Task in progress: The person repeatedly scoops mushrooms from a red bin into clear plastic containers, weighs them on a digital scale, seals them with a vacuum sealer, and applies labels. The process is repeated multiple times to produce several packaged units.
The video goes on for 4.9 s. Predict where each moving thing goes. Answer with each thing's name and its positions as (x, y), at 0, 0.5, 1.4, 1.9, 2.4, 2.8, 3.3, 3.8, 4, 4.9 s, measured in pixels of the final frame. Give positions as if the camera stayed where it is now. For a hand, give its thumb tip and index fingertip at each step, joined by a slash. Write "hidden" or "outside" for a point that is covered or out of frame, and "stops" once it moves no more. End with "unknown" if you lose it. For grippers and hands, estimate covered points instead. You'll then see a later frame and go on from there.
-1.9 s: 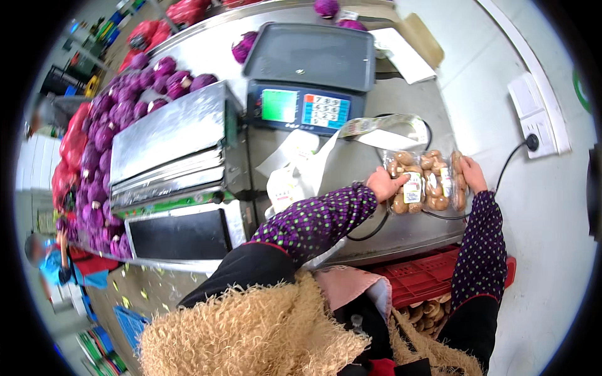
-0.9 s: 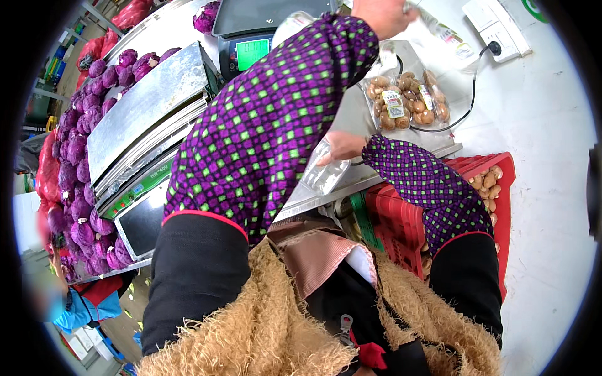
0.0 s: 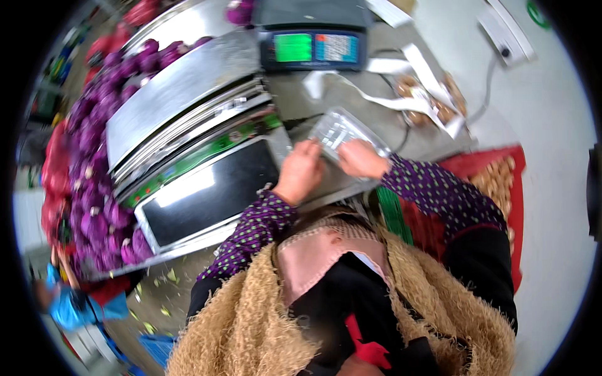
clear plastic tray: (348, 138) (342, 141) (349, 142) (354, 138) (357, 148) (401, 170) (493, 237) (478, 269) (484, 274) (484, 274)
stack of clear plastic trays: (348, 140) (341, 143) (349, 144) (355, 141) (356, 155) hidden hidden hidden hidden hidden
left hand: (319, 163)/(320, 147) (305, 155)/(305, 139) (321, 159)/(320, 150) (329, 157)/(329, 146) (343, 149)/(341, 146) (343, 148)/(354, 146) (483, 221)/(493, 224) (465, 267)/(484, 260) (482, 266)/(497, 254) (495, 248)/(509, 247)
right hand: (345, 161)/(347, 161) (327, 171)/(327, 166) (349, 169)/(350, 165) (355, 163)/(358, 161) (371, 161)/(372, 159) (393, 200)/(401, 198) (475, 288)/(484, 283) (503, 270)/(505, 276) (498, 269)/(502, 274) (495, 266)/(504, 259)

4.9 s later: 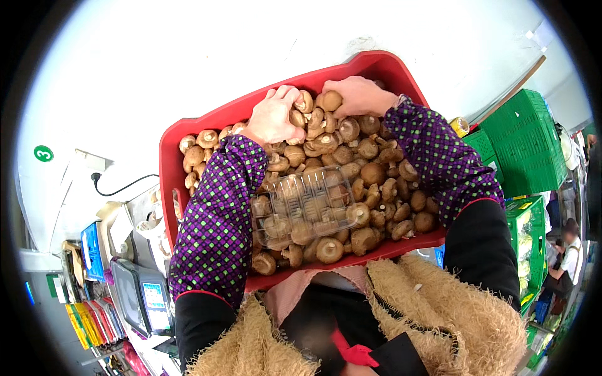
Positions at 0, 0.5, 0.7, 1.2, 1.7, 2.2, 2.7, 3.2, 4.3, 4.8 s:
handful of brown mushrooms: (331, 100) (324, 99) (328, 87) (306, 215) stops
handful of brown mushrooms: (298, 109) (307, 108) (280, 107) (273, 216) (276, 214) (281, 212) (279, 209) (280, 210) hidden (282, 201)
left hand: (298, 133)/(300, 99) (304, 129)/(309, 95) (287, 125)/(287, 101) (287, 225)/(277, 189) (291, 225)/(273, 192) (299, 233)/(267, 194) (297, 234)/(264, 196) (305, 235)/(260, 189) (291, 226)/(270, 193) (289, 229)/(273, 203)
right hand: (335, 115)/(327, 93) (334, 103)/(320, 91) (335, 102)/(321, 86) (312, 231)/(276, 206) (306, 149)/(288, 146) (356, 187)/(348, 169) (349, 154)/(339, 134) (352, 121)/(336, 109) (289, 286)/(272, 283) (319, 171)/(319, 166)

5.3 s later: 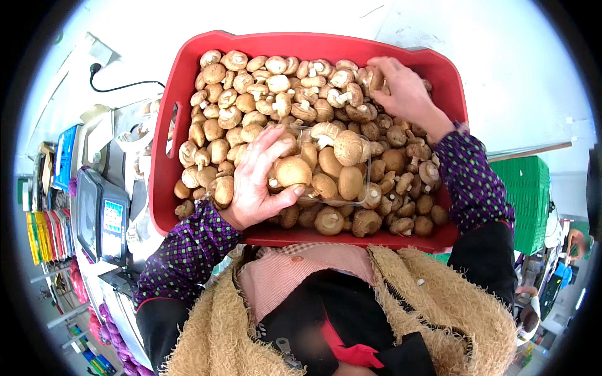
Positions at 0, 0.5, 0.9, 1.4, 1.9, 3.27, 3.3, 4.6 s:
clear plastic tray: (320, 165) (318, 166) (317, 163) (268, 129) (95, 215) (88, 221) stops
handful of brown mushrooms: (327, 173) (327, 177) (329, 172) (288, 139) (95, 218) (87, 225) stops
left hand: (299, 186)/(289, 140) (303, 187)/(280, 125) (302, 185)/(291, 133) (258, 170)/(205, 118) (102, 231)/(80, 229) (99, 268)/(102, 268) (99, 267)/(102, 267) (108, 242)/(104, 235)
right hand: (377, 90)/(367, 70) (312, 149)/(299, 140) (370, 145)/(364, 135) (348, 105)/(332, 75) (104, 174)/(97, 167) (83, 194)/(85, 187) (83, 195)/(85, 188) (266, 131)/(261, 121)

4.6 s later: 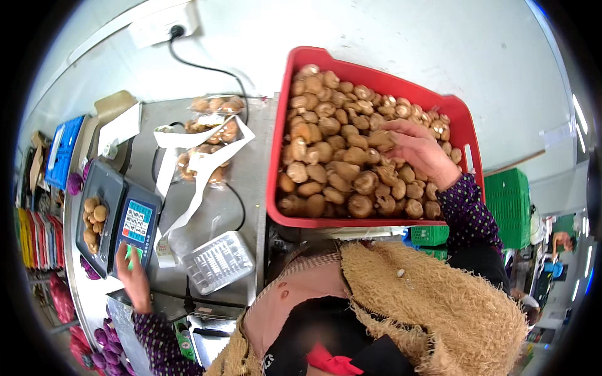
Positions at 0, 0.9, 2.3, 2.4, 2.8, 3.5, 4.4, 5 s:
handful of brown mushrooms: (97, 229) (97, 229) (97, 229) (97, 229) (97, 229) (97, 229) (97, 229) (108, 218)
small brown mushroom: hidden hidden (215, 183) (199, 195) (164, 220) (173, 260) hidden hidden
left hand: (132, 250)/(125, 242) (335, 93)/(336, 79) (99, 225)/(87, 227) (99, 219)/(87, 221) (129, 252)/(109, 237) (179, 266)/(165, 260) (98, 257)/(97, 259) (100, 244)/(101, 239)
right hand: (392, 135)/(381, 129) (353, 97)/(354, 89) (215, 178)/(206, 171) (200, 191)/(193, 184) (161, 216)/(162, 214) (171, 254)/(172, 249) (162, 141)/(161, 137) (111, 191)/(114, 192)

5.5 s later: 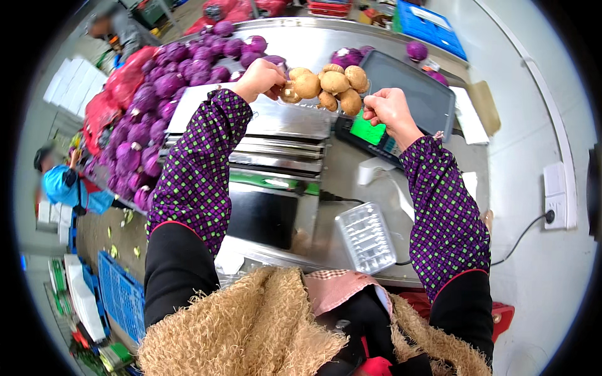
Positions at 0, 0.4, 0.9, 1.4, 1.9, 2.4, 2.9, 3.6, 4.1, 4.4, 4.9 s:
clear plastic tray: (325, 88) (263, 114) (261, 124) (250, 117) (250, 117) (250, 117) (250, 117) (237, 139) (236, 220) (235, 208) (223, 211)
handful of brown mushrooms: (328, 99) (269, 123) hidden hidden hidden (249, 125) (249, 125) hidden hidden hidden hidden
clear cling film: hidden hidden hidden hidden hidden (241, 165) (251, 87) (236, 134) (236, 213) (232, 204) (221, 206)
left hand: (284, 80)/(286, 82) (234, 110)/(237, 110) (250, 113)/(246, 115) (233, 138)/(230, 136) (208, 149)/(198, 154) (188, 170)/(186, 176) (201, 62)/(208, 60) (211, 125)/(217, 135) (204, 211)/(202, 208) (184, 203)/(182, 208) (160, 198)/(161, 204)
right hand: (365, 100)/(367, 106) (302, 116)/(304, 122) (305, 122)/(312, 136) (329, 126)/(333, 123) (307, 155)/(331, 157) (316, 169)/(321, 184) (333, 72)/(323, 73) (270, 105)/(272, 107) (272, 215)/(278, 204) (292, 223)/(292, 222) (296, 212)/(296, 219)

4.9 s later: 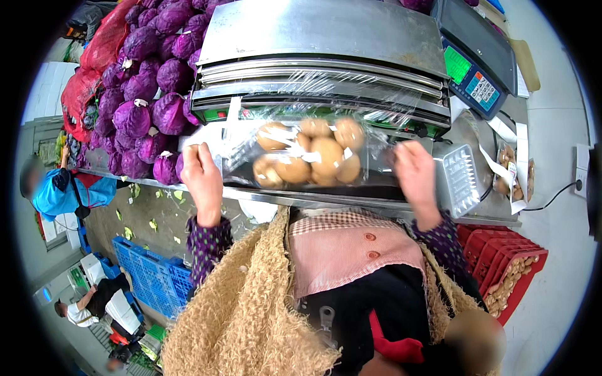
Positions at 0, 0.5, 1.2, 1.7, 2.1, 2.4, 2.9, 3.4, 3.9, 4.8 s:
long white label strip: (501, 172) (501, 172) (501, 172) (501, 172) (501, 172) (501, 172) (502, 163) (499, 97) (476, 116) (519, 161)
clear plastic tray: (309, 152) (347, 219) (438, 240) (459, 183) (475, 159) (482, 201) (478, 199) (514, 196) (521, 177) (545, 199)
clear cling film: (309, 146) (348, 217) (450, 247) (467, 188) (478, 160) (481, 200) (477, 199) (513, 195) (520, 177) (545, 199)
left hand: (206, 146)/(208, 154) (324, 212)/(319, 204) (433, 234)/(435, 210) (467, 149)/(456, 156) (491, 137)/(481, 143) (486, 176)/(477, 180) (485, 157)/(486, 150) (470, 50)/(465, 59) (448, 75)/(443, 76) (508, 173)/(502, 171)
right hand: (401, 152)/(399, 159) (375, 219)/(377, 221) (396, 217)/(396, 213) (458, 240)/(458, 238) (463, 185)/(457, 178) (491, 229)/(483, 203) (480, 217)/(474, 203) (524, 220)/(522, 211) (527, 172)/(529, 166) (533, 151)/(523, 153)

